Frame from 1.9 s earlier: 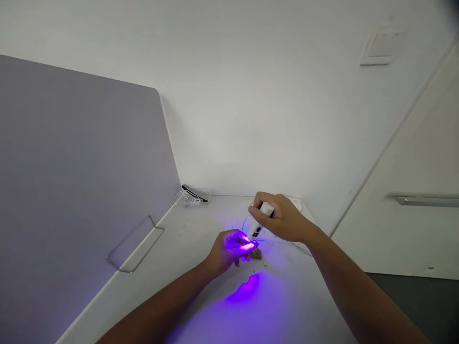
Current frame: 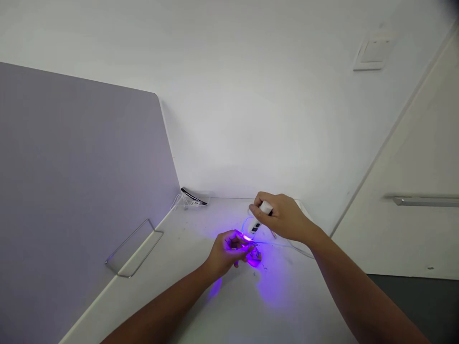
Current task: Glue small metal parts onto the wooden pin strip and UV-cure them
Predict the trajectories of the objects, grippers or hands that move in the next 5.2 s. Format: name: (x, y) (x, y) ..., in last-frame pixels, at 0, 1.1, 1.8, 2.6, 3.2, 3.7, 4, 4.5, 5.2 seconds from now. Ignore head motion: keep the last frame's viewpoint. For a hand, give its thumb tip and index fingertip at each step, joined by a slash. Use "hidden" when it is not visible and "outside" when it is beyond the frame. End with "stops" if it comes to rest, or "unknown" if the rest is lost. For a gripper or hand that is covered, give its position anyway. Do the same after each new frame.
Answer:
white handheld UV lamp: (258, 220) (267, 240) (267, 241) (271, 238) (266, 223) (251, 222) (266, 227) (255, 219) (254, 223)
right hand: (252, 208)/(261, 216) (250, 227)/(264, 232) (251, 229)/(262, 232) (256, 228)/(265, 231) (257, 215)/(266, 217) (248, 214)/(253, 217) (256, 219)/(263, 221) (252, 210)/(258, 214) (248, 214)/(255, 218)

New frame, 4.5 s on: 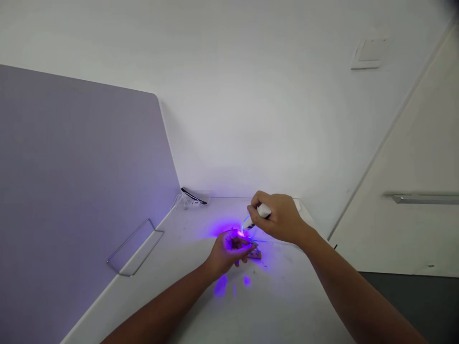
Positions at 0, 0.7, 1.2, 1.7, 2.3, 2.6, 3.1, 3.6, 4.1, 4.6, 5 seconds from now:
white handheld UV lamp: (254, 218) (253, 221) (265, 236) (254, 221) (264, 229) (257, 238) (262, 220) (259, 227) (268, 230) (256, 216) (264, 235)
right hand: (251, 209)/(257, 212) (247, 213)/(254, 217) (254, 227)/(265, 228) (248, 213)/(254, 215) (253, 219)/(260, 222) (245, 226)/(253, 229) (252, 206)/(259, 212) (249, 217)/(256, 220) (254, 221)/(262, 222) (250, 208)/(256, 211) (251, 221)/(259, 224)

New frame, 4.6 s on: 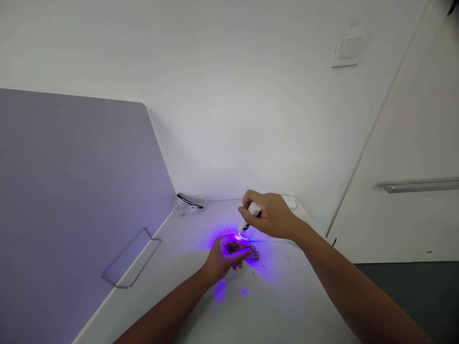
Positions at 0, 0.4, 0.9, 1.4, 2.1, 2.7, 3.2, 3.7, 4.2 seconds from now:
white handheld UV lamp: (248, 218) (257, 236) (253, 220) (245, 229) (256, 238) (259, 228) (250, 218) (253, 237) (257, 217)
right hand: (242, 210)/(249, 212) (244, 223)/(251, 226) (245, 209)/(252, 213) (238, 216)/(244, 220) (245, 224)/(251, 228) (249, 220)/(254, 222) (244, 208)/(249, 211) (242, 224)/(249, 227) (250, 210)/(255, 212)

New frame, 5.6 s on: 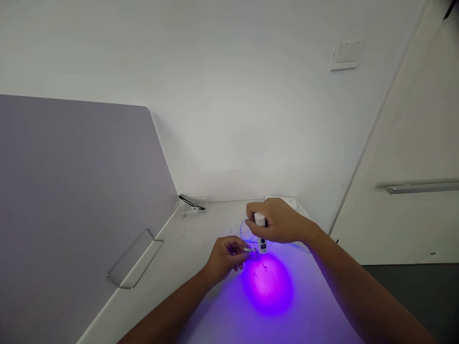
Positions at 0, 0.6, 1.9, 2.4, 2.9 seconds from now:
white handheld UV lamp: (261, 233) (253, 220) (262, 236) (250, 227) (262, 237)
right hand: (248, 226)/(255, 227) (247, 210)/(253, 212) (248, 226)/(258, 230) (241, 219)/(246, 221) (246, 227)/(258, 230)

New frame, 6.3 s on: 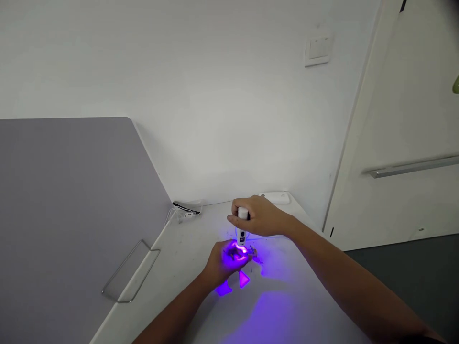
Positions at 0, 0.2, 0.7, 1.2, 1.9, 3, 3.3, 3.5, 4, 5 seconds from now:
white handheld UV lamp: (242, 226) (240, 227) (239, 224) (244, 208) (245, 209) (241, 210) (242, 210) (242, 212) (242, 213) (245, 214)
small metal holder with nail tip: hidden (245, 251) (240, 248) (237, 244) (233, 250) (234, 255) (234, 256) (235, 256) (234, 254) (232, 257)
right hand: (230, 222)/(239, 224) (229, 219)/(238, 221) (229, 216)/(239, 218) (238, 202)/(246, 205) (241, 201)/(247, 203) (240, 209)/(243, 206) (240, 210)/(243, 205) (240, 211)/(242, 206) (239, 213)/(242, 208) (239, 211)/(240, 210)

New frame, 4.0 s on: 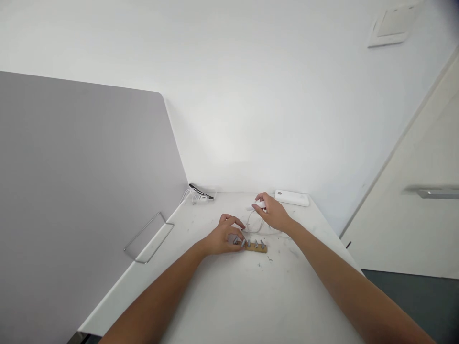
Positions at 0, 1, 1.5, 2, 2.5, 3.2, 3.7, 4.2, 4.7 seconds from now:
white handheld UV lamp: (260, 205) (263, 207) (275, 226) (267, 244) stops
left hand: (244, 251)/(244, 244) (241, 266)/(244, 237) (241, 257)/(244, 244) (242, 252)/(243, 245) (243, 249)/(244, 245) (244, 249)/(244, 245) (243, 254)/(241, 227) (244, 249)/(238, 223) (244, 246)/(238, 223)
right hand: (255, 205)/(257, 201) (255, 203)/(255, 202) (270, 222)/(266, 221) (274, 252)/(269, 240) (267, 253)/(266, 244) (268, 253)/(266, 245) stops

